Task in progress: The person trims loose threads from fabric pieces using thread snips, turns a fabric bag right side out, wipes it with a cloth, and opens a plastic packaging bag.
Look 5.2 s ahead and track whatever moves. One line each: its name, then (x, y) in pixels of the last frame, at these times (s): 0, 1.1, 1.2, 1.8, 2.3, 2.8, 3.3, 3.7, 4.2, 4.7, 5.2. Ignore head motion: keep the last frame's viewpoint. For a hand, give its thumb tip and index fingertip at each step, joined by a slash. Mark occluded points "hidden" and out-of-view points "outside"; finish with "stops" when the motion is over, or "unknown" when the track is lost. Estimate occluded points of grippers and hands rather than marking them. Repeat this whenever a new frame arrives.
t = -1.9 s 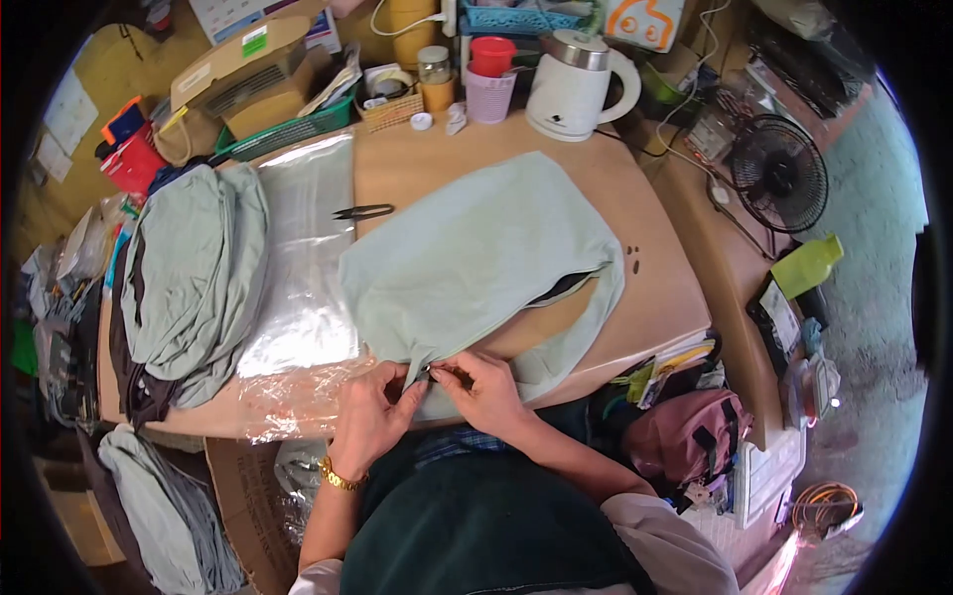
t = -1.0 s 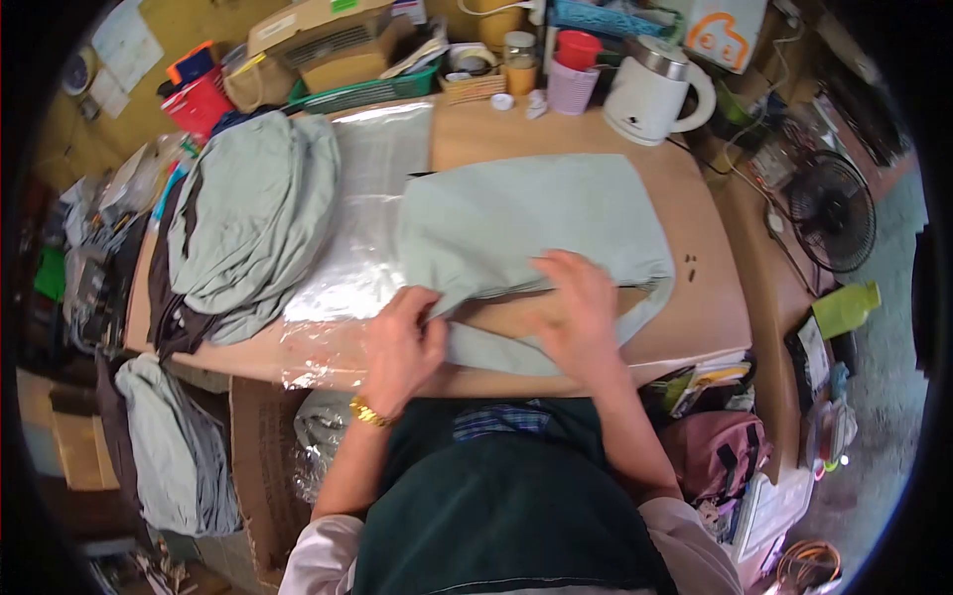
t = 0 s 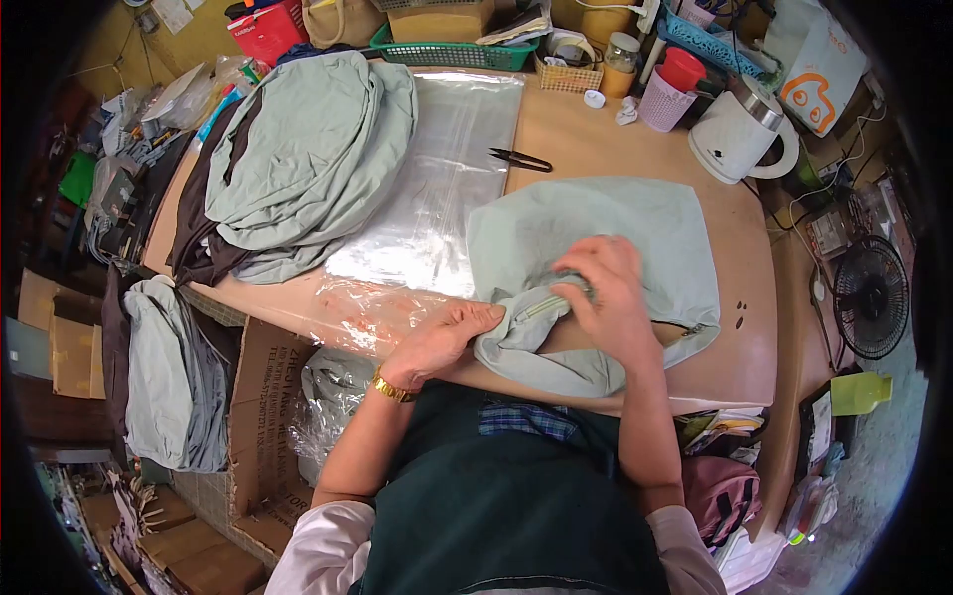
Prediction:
light green fabric shoulder bag: (588, 245) (571, 208) (558, 222) (557, 304) (651, 118) (592, 275) (589, 283) (589, 295) (595, 297) (625, 307) (625, 303)
left hand: (496, 315)/(506, 327) (627, 371)/(606, 383) (612, 397)/(598, 390) (457, 247)/(444, 223) (416, 37)/(425, 36) (468, 319)/(458, 297) (465, 281)/(466, 273) (484, 268)/(477, 286) (527, 307)/(516, 273) (517, 322)/(501, 313) (527, 314)/(518, 301)
right hand: (566, 288)/(572, 272) (625, 250)/(623, 262) (617, 279)/(619, 276) (689, 265)/(686, 252) (834, 169)/(827, 169) (705, 344)/(709, 337) (711, 317)/(710, 317) (710, 303)/(710, 295) (690, 298)/(699, 288) (536, 294)/(544, 299) (535, 288)/(548, 304)

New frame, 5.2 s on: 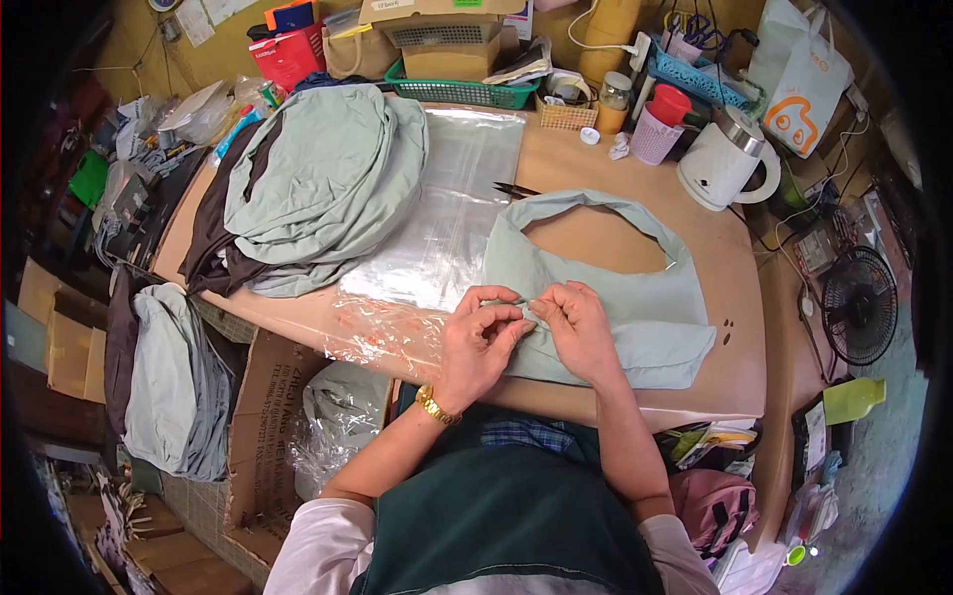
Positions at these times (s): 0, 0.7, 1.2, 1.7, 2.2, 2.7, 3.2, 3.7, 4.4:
light green fabric shoulder bag: (614, 315) (596, 320) (583, 315) (592, 306) (626, 310) (607, 314) (619, 315) (623, 319) (623, 311)
left hand: (527, 327)/(518, 315) (470, 294)/(470, 295) (458, 269)/(452, 281) (686, 331)/(677, 315) (684, 372)/(687, 334) (466, 288)/(450, 307) (493, 315)/(474, 297) (540, 316)/(550, 282) (513, 330)/(531, 307)
right hand: (534, 303)/(545, 318) (704, 345)/(700, 343) (678, 319)/(673, 327) (665, 375)/(686, 376) (708, 349)/(731, 339) (706, 327)/(712, 328) (692, 373)/(710, 371) (684, 361)/(696, 330) (694, 387)/(697, 372)

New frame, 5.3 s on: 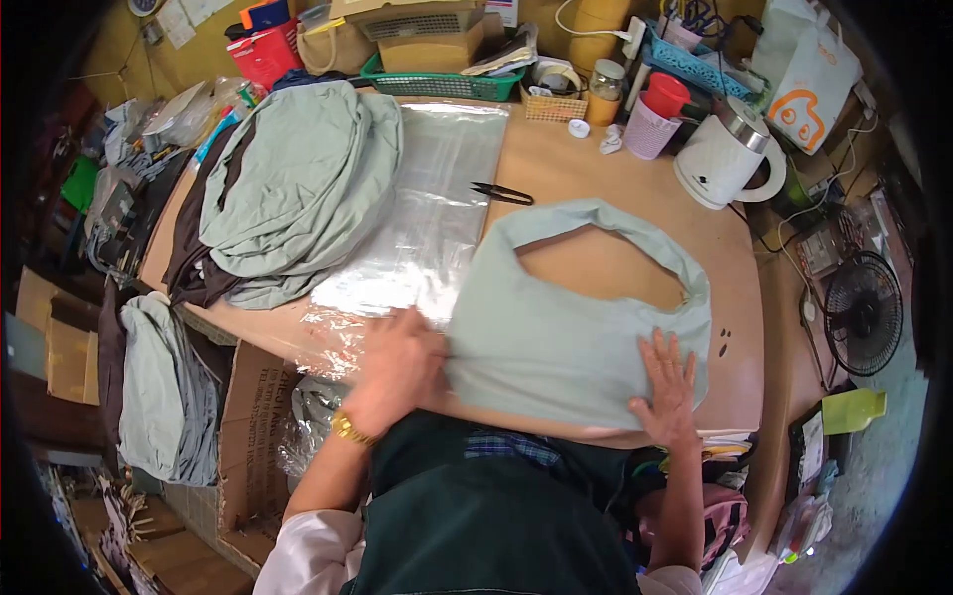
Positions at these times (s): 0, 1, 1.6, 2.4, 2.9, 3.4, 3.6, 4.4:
light green fabric shoulder bag: (566, 350) (557, 339) (586, 357) (583, 339) (590, 340) (580, 344) (584, 333) (574, 337)
black thread snips: (503, 193) (525, 156) (538, 159) stops
left hand: (423, 361)/(437, 322) (564, 376)/(558, 317) (522, 416)/(536, 361) (468, 376)/(468, 372) (558, 366)/(553, 302) (558, 206)/(565, 233) (472, 195)/(513, 206) (530, 230)/(553, 249)
right hand: (620, 397)/(646, 338) (516, 185)/(526, 151) (695, 425)/(715, 405) (682, 410)/(687, 412) (638, 365)/(671, 328) (681, 238)/(630, 243) (728, 279)/(681, 246) (529, 211)/(544, 203)

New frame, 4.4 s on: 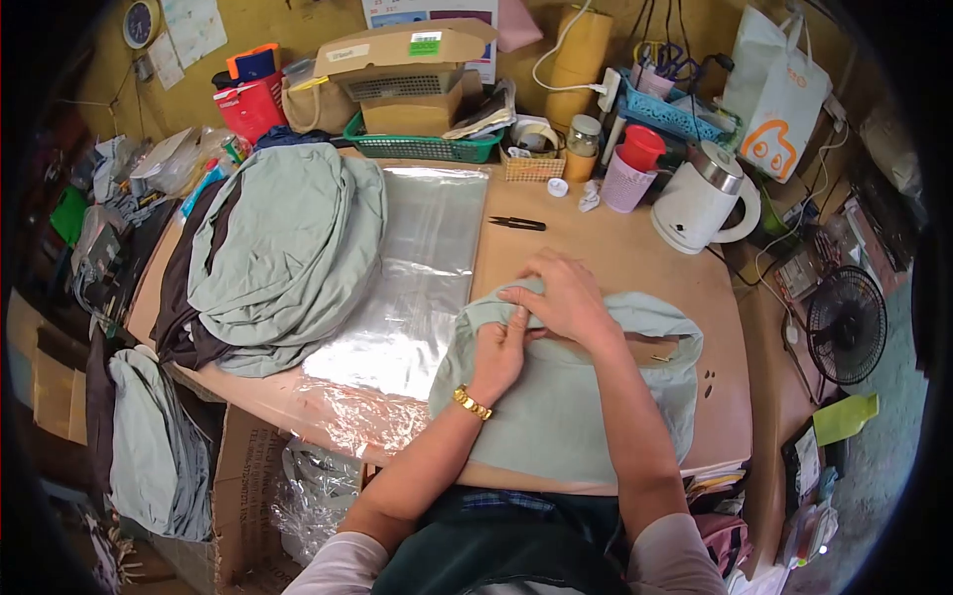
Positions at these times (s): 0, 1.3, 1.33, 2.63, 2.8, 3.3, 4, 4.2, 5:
light green fabric shoulder bag: (563, 402) (559, 411) (562, 412) (589, 417) (574, 418) (561, 407) (560, 395) (567, 407) (549, 387)
left hand: (516, 303)/(539, 318) (542, 284)/(569, 313) (561, 293)/(582, 330) (631, 328)/(627, 310) (567, 285)/(568, 270) (624, 414)/(639, 376) (615, 444)/(626, 394) (544, 408)/(559, 360) (546, 421)/(542, 371)
right hand: (515, 285)/(529, 276) (617, 306)/(629, 317) (619, 309)/(632, 322) (642, 359)/(655, 312) (648, 340)/(658, 318) (652, 320)/(660, 305) (609, 397)/(639, 358) (609, 402)/(643, 357) (587, 202)/(586, 192)

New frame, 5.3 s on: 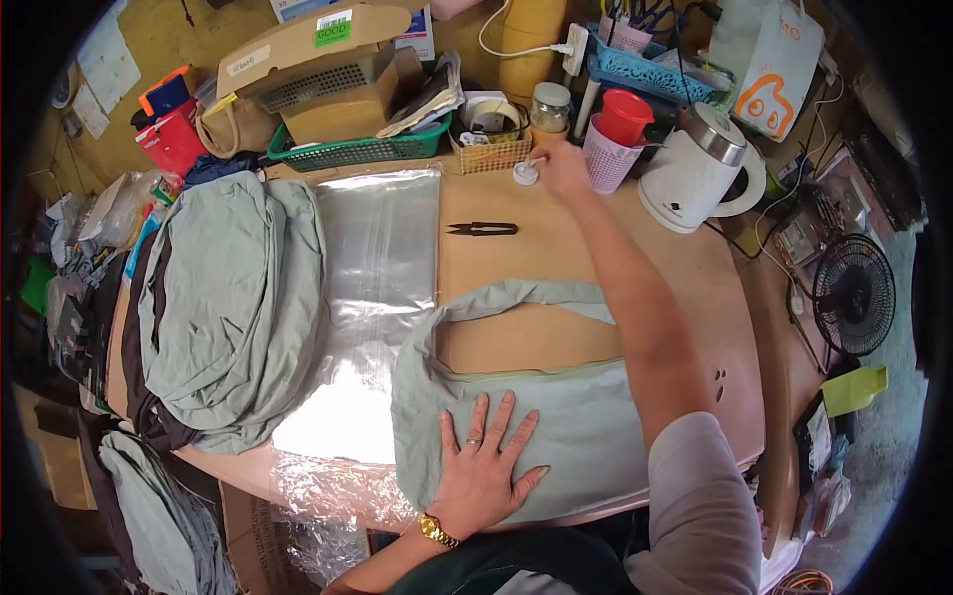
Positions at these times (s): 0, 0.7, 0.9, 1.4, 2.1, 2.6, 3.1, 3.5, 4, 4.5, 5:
light green fabric shoulder bag: (536, 431) (531, 431) (535, 465) (540, 470) (535, 476) (536, 478) (531, 482) stops
small white wiping cloth: (529, 168) (563, 253) (574, 287) (604, 391) (543, 421) (517, 409) (535, 411) (521, 410) (548, 416) (536, 407) (528, 409)
left hand: (543, 470)/(534, 415) (540, 472)/(536, 416) (522, 501)/(523, 449) (561, 490)/(557, 433) (559, 507)/(544, 439) (555, 506)/(543, 440) (549, 512)/(540, 447) stops
right hand: (540, 165)/(532, 162) (511, 170)/(509, 153) (533, 158)/(530, 138) (613, 393)/(601, 375) (564, 435)/(555, 430) (545, 434)/(541, 425) (554, 436)/(552, 433) (544, 433)/(541, 430) (565, 431)/(558, 432) (557, 424)/(549, 429) (550, 426)/(541, 425)

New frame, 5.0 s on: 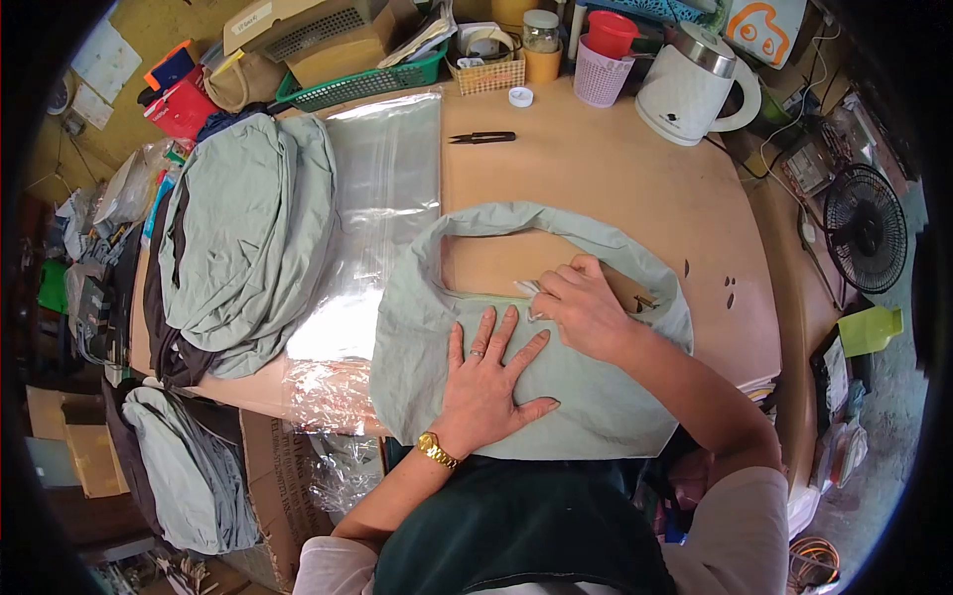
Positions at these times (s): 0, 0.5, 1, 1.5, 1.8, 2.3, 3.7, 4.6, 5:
light green fabric shoulder bag: (532, 372) (531, 372) (531, 371) (540, 374) (539, 386) (534, 389) (531, 390) (532, 396) (573, 402)
small white wiping cloth: (530, 295) (547, 297) (535, 292) (596, 272) (592, 266) (551, 324) (548, 332) (493, 243) (495, 218)
left hand: (555, 404)/(545, 334) (554, 403)/(544, 334) (555, 404)/(544, 334) (530, 334)/(531, 289) (528, 374)/(536, 331) (524, 385)/(528, 354) (525, 384)/(533, 354) (474, 314)/(429, 280) (487, 352)/(474, 309)
right hand: (553, 312)/(545, 311) (564, 318)/(555, 315) (555, 314)/(548, 313) (605, 295)/(599, 282) (597, 292)/(592, 274) (560, 340)/(559, 337) (565, 342)/(556, 343) (516, 252)/(505, 246) (501, 228)/(498, 218)

